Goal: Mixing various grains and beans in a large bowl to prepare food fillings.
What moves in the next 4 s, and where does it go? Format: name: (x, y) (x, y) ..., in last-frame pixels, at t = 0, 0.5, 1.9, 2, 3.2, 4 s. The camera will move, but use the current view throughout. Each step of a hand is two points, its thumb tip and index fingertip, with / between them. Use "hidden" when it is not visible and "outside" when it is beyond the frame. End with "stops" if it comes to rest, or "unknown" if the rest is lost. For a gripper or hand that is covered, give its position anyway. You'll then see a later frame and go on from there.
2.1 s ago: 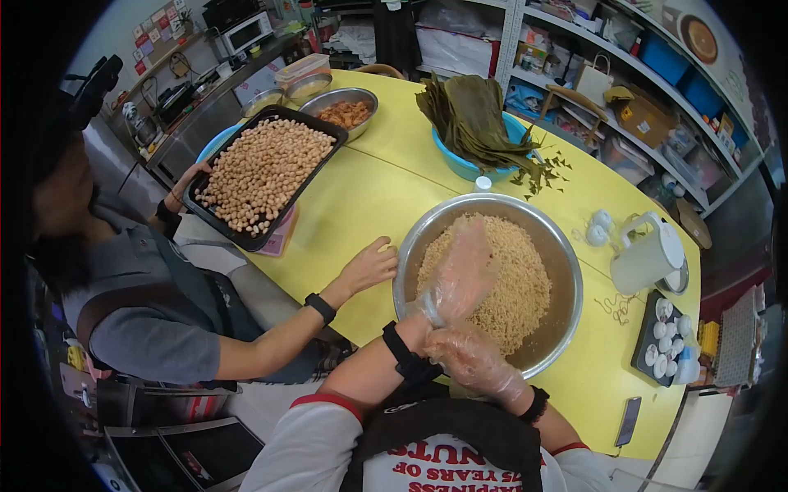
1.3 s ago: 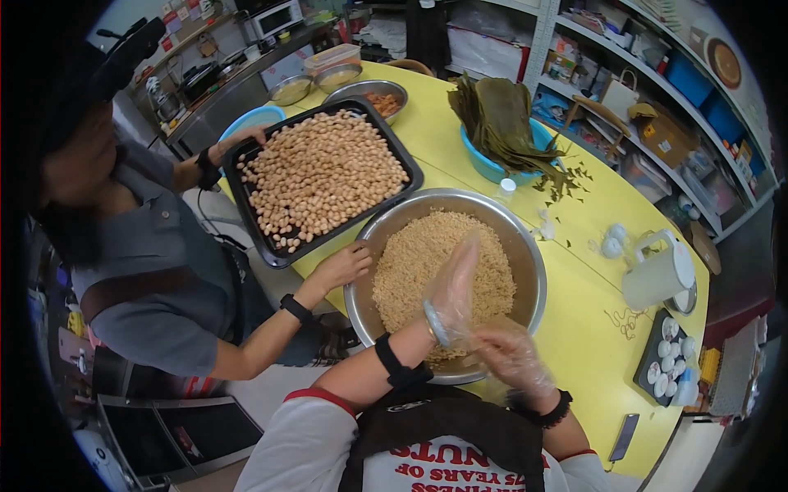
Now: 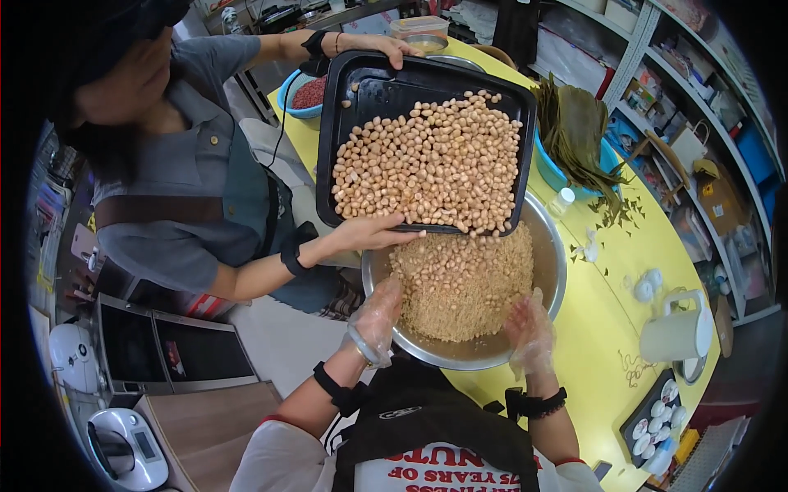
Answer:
left hand: (396, 288)/(397, 278) (397, 287)/(401, 279) (400, 291)/(398, 278) (404, 290)/(402, 277) (404, 290)/(400, 275) (399, 272)/(408, 266)
right hand: (534, 301)/(525, 297) (534, 296)/(526, 294) (537, 292)/(526, 288) (538, 293)/(527, 287) (539, 291)/(528, 282) (515, 280)/(510, 281)

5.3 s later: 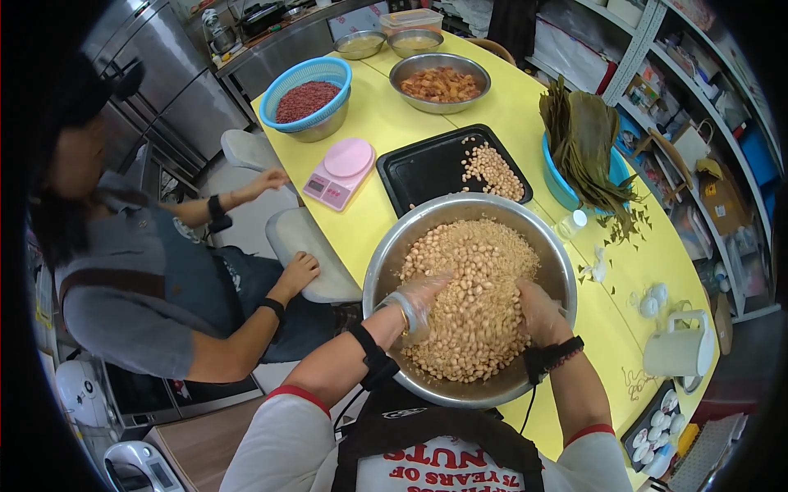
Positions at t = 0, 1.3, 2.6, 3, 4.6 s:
left hand: (452, 279)/(450, 276) (422, 282)/(424, 291) (448, 283)/(464, 303) (416, 284)/(430, 300) (421, 361)/(413, 353)
right hand: (515, 282)/(502, 280) (515, 308)/(521, 299) (515, 294)/(492, 294) (534, 282)/(518, 285) (513, 322)/(485, 321)

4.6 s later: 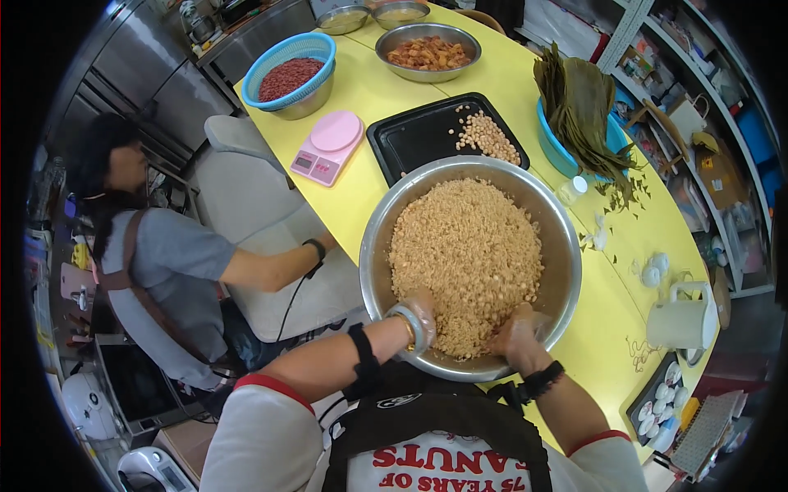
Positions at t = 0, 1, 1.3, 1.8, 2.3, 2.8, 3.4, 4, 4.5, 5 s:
rice and bean mixture in a large steel bowl: (465, 264) (461, 264) (485, 284) (487, 291) (485, 293) (481, 311) (480, 319) (480, 311) (482, 304) (481, 291)
left hand: (422, 338)/(414, 330) (423, 241)/(419, 250) (450, 258)/(443, 266) (458, 258)/(447, 269) (471, 257)/(457, 275) (430, 263)/(433, 256) (446, 279)/(446, 264) (477, 266)/(470, 254) (453, 311)/(455, 279) (461, 298)/(447, 267)
right hand: (514, 294)/(485, 294) (513, 241)/(512, 239) (526, 285)/(524, 277) (544, 270)/(536, 257) (533, 283)/(524, 278) (510, 265)/(502, 249) (513, 314)/(521, 294) (512, 292)/(511, 268) (517, 331)/(519, 296) (508, 305)/(513, 275)

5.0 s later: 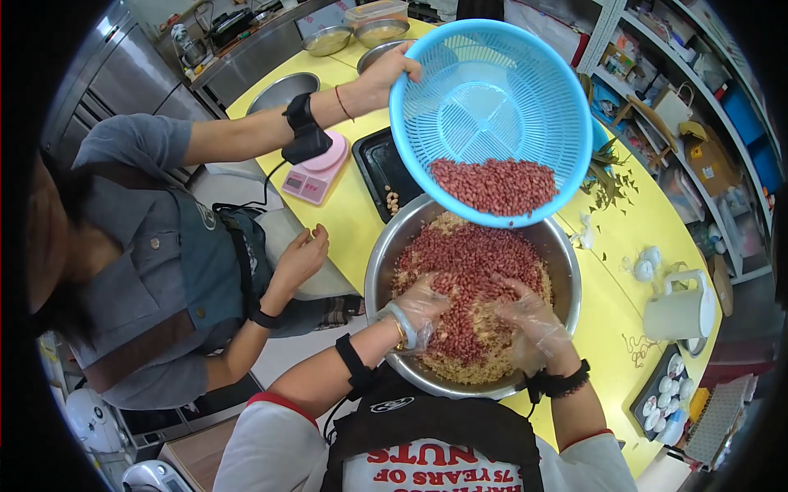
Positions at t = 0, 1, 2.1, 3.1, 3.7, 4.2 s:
left hand: (452, 305)/(438, 276) (439, 328)/(456, 284) (478, 276)/(465, 276) (471, 289)/(472, 257) (441, 271)/(435, 283) (453, 250)/(454, 251)
right hand: (497, 309)/(502, 281) (492, 317)/(481, 295) (518, 280)/(508, 266) (506, 287)/(497, 274) (528, 284)/(506, 288) (542, 264)/(539, 258)

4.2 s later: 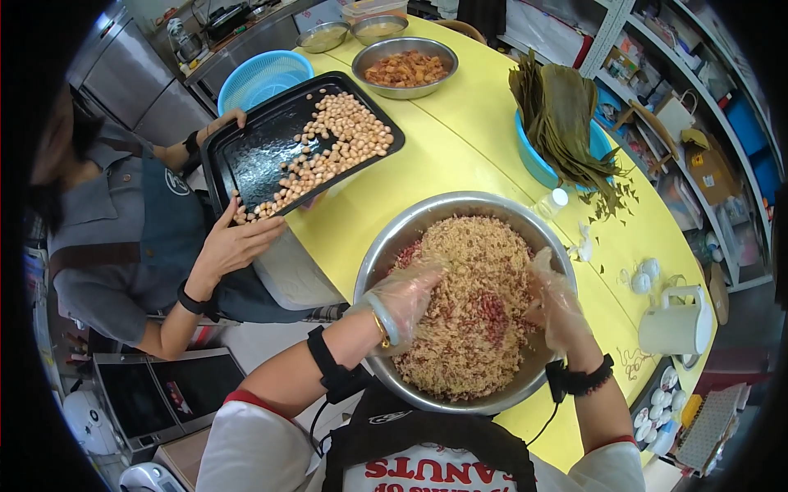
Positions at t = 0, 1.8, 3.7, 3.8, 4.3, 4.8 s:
rice and bean mixture in a large steel bowl: (463, 305) (459, 327) (459, 318) (458, 318) (461, 324) (465, 307)
left hand: (440, 265)/(442, 263) (406, 301)/(414, 294) (396, 302)/(406, 300) (395, 302)/(404, 300) (416, 298)/(427, 297) (413, 269)/(416, 259)
right hand: (535, 279)/(532, 271) (538, 308)/(531, 297) (519, 336)/(524, 307) (523, 325)/(520, 308) (517, 313)/(500, 306) (533, 278)/(529, 266)

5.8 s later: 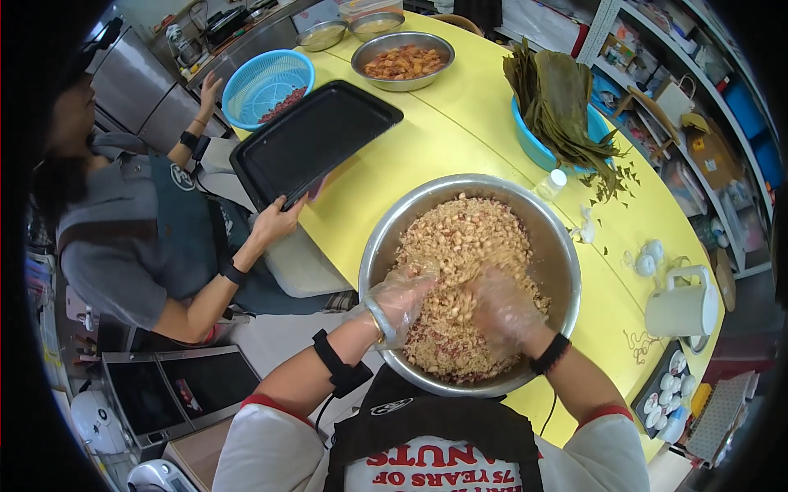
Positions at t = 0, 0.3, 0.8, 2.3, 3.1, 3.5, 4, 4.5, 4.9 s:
left hand: (438, 281)/(439, 273) (409, 284)/(414, 284) (427, 273)/(442, 283) (425, 237)/(414, 232) (449, 272)/(447, 254) (471, 242)/(457, 229) (436, 238)/(431, 228) (456, 247)/(452, 233) (456, 255)/(443, 246)
right hand: (477, 314)/(468, 285) (538, 279)/(533, 275) (524, 271)/(497, 275) (507, 246)/(500, 239) (501, 338)/(489, 284) (481, 241)/(483, 227) (515, 228)/(508, 200) (504, 252)/(489, 242) (503, 237)/(497, 240)

